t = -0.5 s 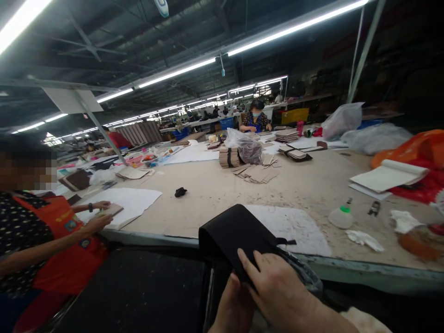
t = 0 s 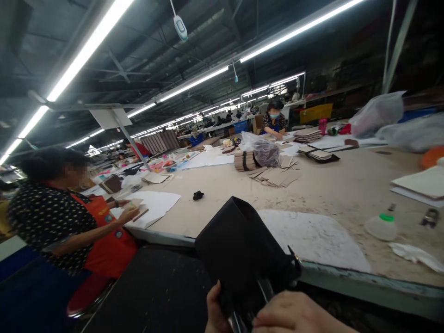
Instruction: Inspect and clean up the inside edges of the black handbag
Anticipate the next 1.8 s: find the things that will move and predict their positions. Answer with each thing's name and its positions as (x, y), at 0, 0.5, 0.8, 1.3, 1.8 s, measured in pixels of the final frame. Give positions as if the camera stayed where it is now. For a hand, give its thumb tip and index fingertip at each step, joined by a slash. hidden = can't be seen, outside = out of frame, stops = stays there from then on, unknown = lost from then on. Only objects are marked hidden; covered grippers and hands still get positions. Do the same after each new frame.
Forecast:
black handbag: (243, 254) (241, 266) (244, 270) (266, 282) (288, 279)
left hand: (224, 279)/(238, 280) (219, 293)/(227, 289) (224, 298)/(231, 291) (242, 311)/(247, 309) (265, 303)/(267, 300)

